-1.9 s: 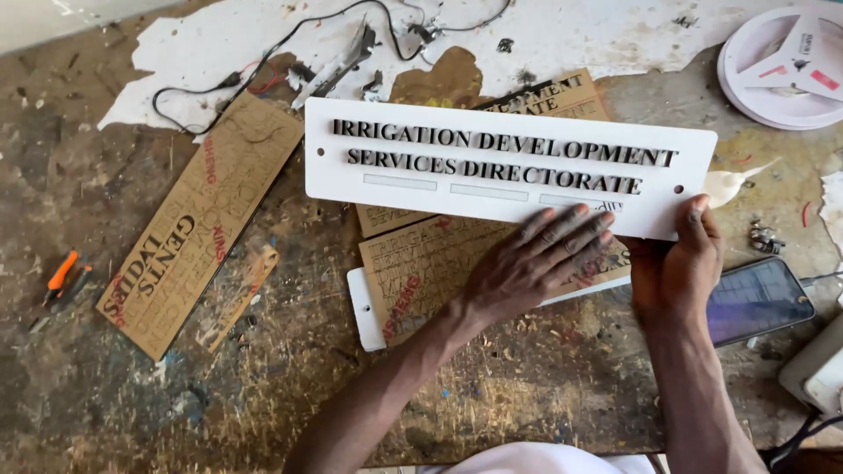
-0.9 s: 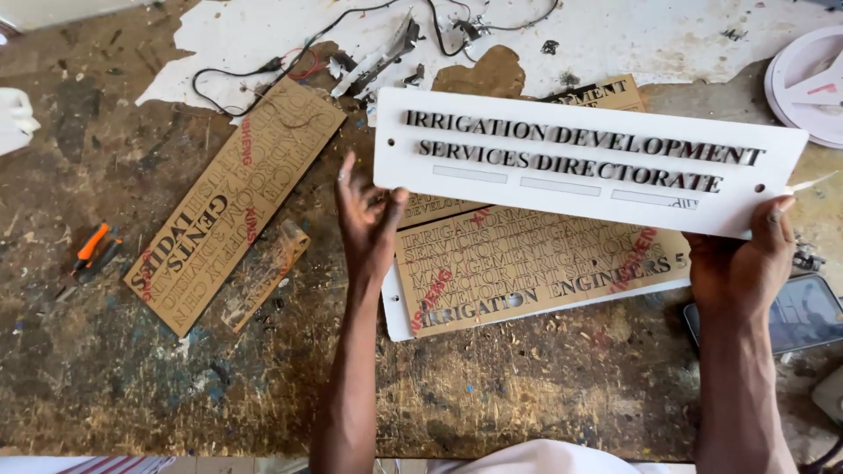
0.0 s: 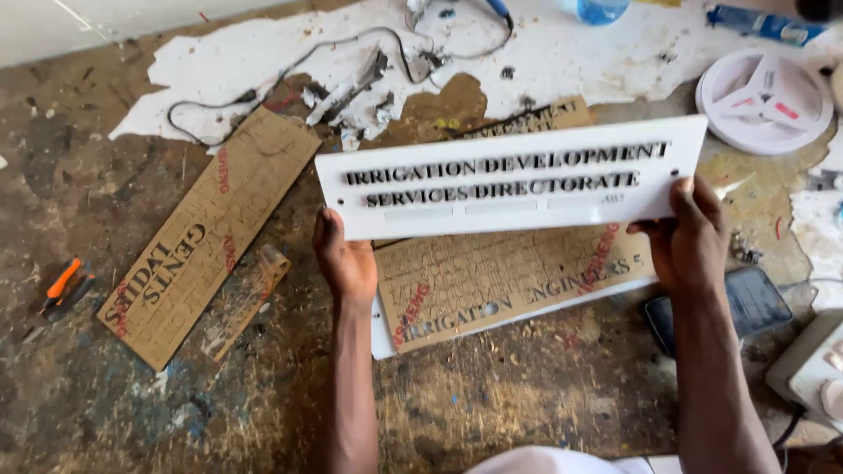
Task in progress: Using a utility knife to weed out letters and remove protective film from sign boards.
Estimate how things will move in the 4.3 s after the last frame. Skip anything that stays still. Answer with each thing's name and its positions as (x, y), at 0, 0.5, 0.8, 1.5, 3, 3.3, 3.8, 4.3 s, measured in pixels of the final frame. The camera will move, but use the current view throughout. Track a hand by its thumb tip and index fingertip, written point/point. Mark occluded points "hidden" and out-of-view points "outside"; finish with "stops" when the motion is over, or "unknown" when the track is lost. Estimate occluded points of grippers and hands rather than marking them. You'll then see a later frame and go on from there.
white sign with raised black lettering: (511, 179) (490, 184) (512, 167) (694, 110) (777, 98) (752, 122) (733, 125) (741, 116)
small white glue bottle: (710, 200) (710, 200) (710, 200) (710, 200) (687, 181) (657, 154) (650, 145) (652, 147)
left hand: (335, 213)/(338, 239) (332, 219)/(341, 207) (346, 218)/(354, 207) (502, 102)/(512, 99) (680, 205)/(697, 167) (659, 168)/(672, 134) (653, 161)/(662, 129) (652, 161)/(661, 129)
right hand: (679, 182)/(660, 175) (699, 201)/(689, 169) (730, 202)/(724, 162) outside outside outside/(819, 201) (813, 196)/(792, 197) (799, 188)/(778, 178)

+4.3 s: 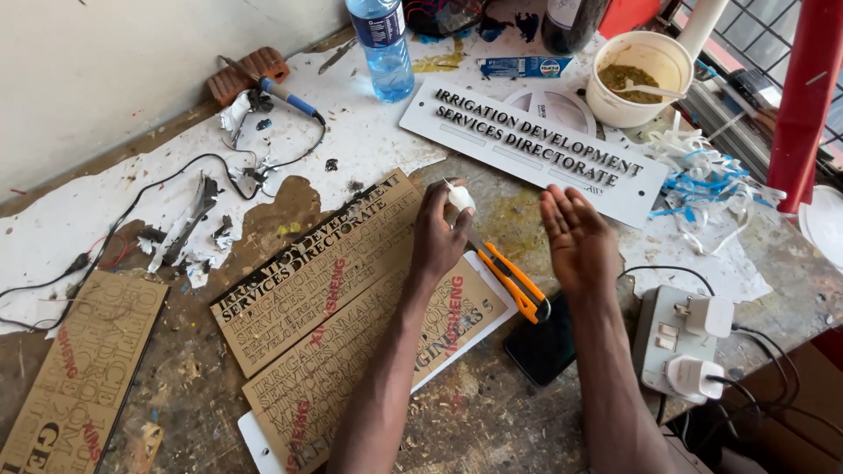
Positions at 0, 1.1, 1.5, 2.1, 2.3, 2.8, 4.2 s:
small white glue bottle: (460, 200) (493, 216) stops
brown letter sheet with GENTS and LADIES: (87, 378) (87, 378) (87, 378) (87, 378) (87, 378) (87, 378) (59, 434)
left hand: (466, 211)/(463, 183) (448, 246)/(455, 230) (324, 307)/(333, 296) (214, 354)/(270, 301) (296, 365)/(305, 314) (281, 416)/(275, 378) (128, 392)/(80, 386)
right hand: (576, 206)/(568, 194) (495, 229)/(502, 202) (527, 235)/(528, 199) (317, 418)/(286, 353) (316, 330)/(271, 369) (261, 345)/(223, 337) (146, 316)/(144, 274)

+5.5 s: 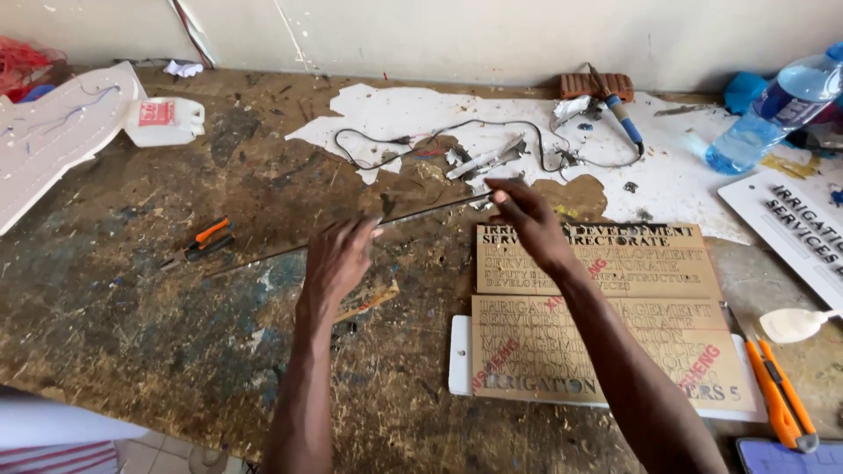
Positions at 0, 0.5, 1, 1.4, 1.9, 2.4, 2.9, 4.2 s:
brown letter sheet with GENTS and LADIES: (349, 234) (417, 226) (433, 206) (457, 210) (477, 216) (513, 213) (539, 218) (599, 248)
left hand: (369, 236)/(375, 227) (432, 229)/(455, 216) (428, 211)/(443, 194) (442, 222)/(455, 209) (454, 231)/(460, 220) (481, 226)/(492, 220) (500, 236)/(511, 222) (569, 275)/(595, 265)
right hand: (496, 195)/(483, 182) (547, 214)/(543, 213) (485, 248)/(479, 227) (471, 212)/(472, 202) (493, 234)/(495, 213) (462, 307)/(458, 301) (522, 254)/(521, 251) (667, 289)/(642, 271)

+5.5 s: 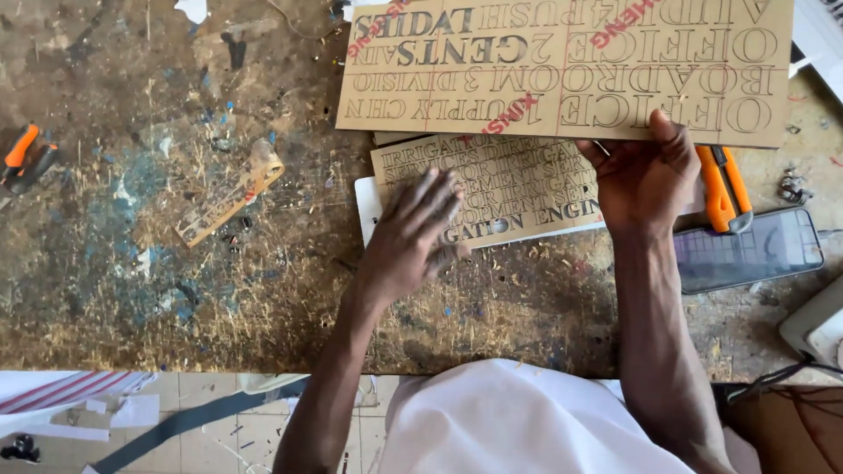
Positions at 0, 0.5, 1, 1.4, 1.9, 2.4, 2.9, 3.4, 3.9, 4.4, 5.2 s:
brown letter sheet with GENTS and LADIES: (564, 63) (563, 71) (537, 67) (521, 48) (465, 66) (543, 80) (603, 48) (612, 62) (601, 67) (598, 62) (587, 67)
left hand: (469, 248)/(462, 193) (433, 249)/(455, 230) (417, 178)/(410, 152) (370, 98)/(384, 79) outside outside (375, 119)/(353, 85) (427, 183)/(413, 127) (432, 168)/(414, 107) (421, 156)/(413, 118) (410, 145)/(400, 133)
right hand: (653, 117)/(640, 132) (648, 124)/(635, 140) (645, 137)/(639, 136) (639, 155)/(615, 116) (735, 116)/(611, 94) (525, 169)/(532, 177) (574, 141)/(574, 163) (610, 136)/(604, 154) (608, 139)/(603, 161) (609, 136)/(607, 150) (603, 140)/(598, 144)

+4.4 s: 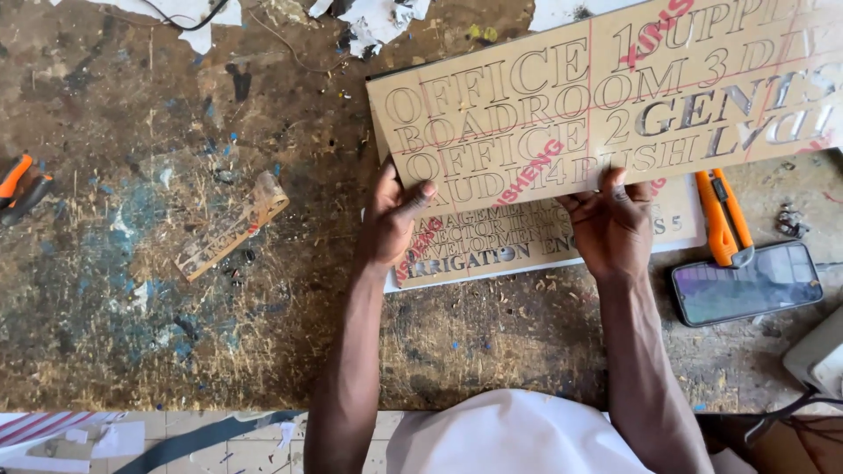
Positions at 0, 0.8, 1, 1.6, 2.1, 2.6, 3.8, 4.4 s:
brown letter sheet with GENTS and LADIES: (609, 105) (598, 110) (599, 109) (609, 119) (603, 131) (607, 137) (531, 172) (524, 174)
left hand: (433, 192)/(423, 154) (422, 182)/(412, 170) (424, 185)/(415, 174) (418, 176)/(411, 178) (395, 161)/(368, 130) (405, 164)/(400, 151) (358, 193)/(340, 179) (372, 212)/(328, 196)
right hand: (619, 174)/(617, 187) (611, 177)/(607, 181) (615, 180)/(608, 183) (594, 190)/(599, 182) (579, 195)/(582, 188) (616, 209)/(611, 188) (680, 222)/(670, 218) (684, 214)/(705, 188)

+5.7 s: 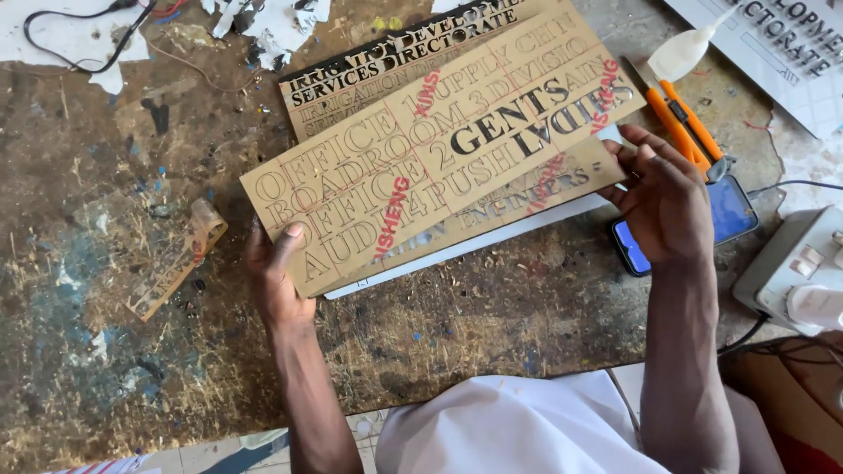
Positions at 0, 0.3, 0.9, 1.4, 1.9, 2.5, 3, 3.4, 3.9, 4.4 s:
brown letter sheet with GENTS and LADIES: (441, 151) (417, 132) (412, 116) (430, 109) (462, 148) (477, 120) (446, 94) (362, 99) (358, 108) (326, 110)
brown letter sheet with IRRIGATION ENGINEERS: (501, 204) (482, 183) (484, 171) (477, 181) (470, 217) (490, 201) (487, 156) (427, 131) (426, 139) (394, 134)
white sign plate with printed protective film: (481, 242) (481, 242) (481, 242) (481, 242) (481, 242) (481, 242) (481, 242) (481, 242) (442, 208) (457, 213)
left hand: (296, 229)/(277, 212) (296, 226)/(273, 198) (283, 219)/(278, 209) (255, 209)/(254, 204) (275, 204)/(276, 197) (224, 245)/(240, 206) (360, 181)/(353, 152) (271, 183)/(274, 162) (256, 194)/(259, 174) (247, 199)/(245, 191)
right hand: (640, 153)/(624, 131) (637, 156)/(615, 134) (600, 160)/(590, 148) (603, 158)/(577, 144) (586, 153)/(568, 149) (618, 130)/(605, 108) (593, 108)/(565, 97) (447, 262)/(442, 158) (458, 269)/(433, 176) (508, 260)/(487, 164)

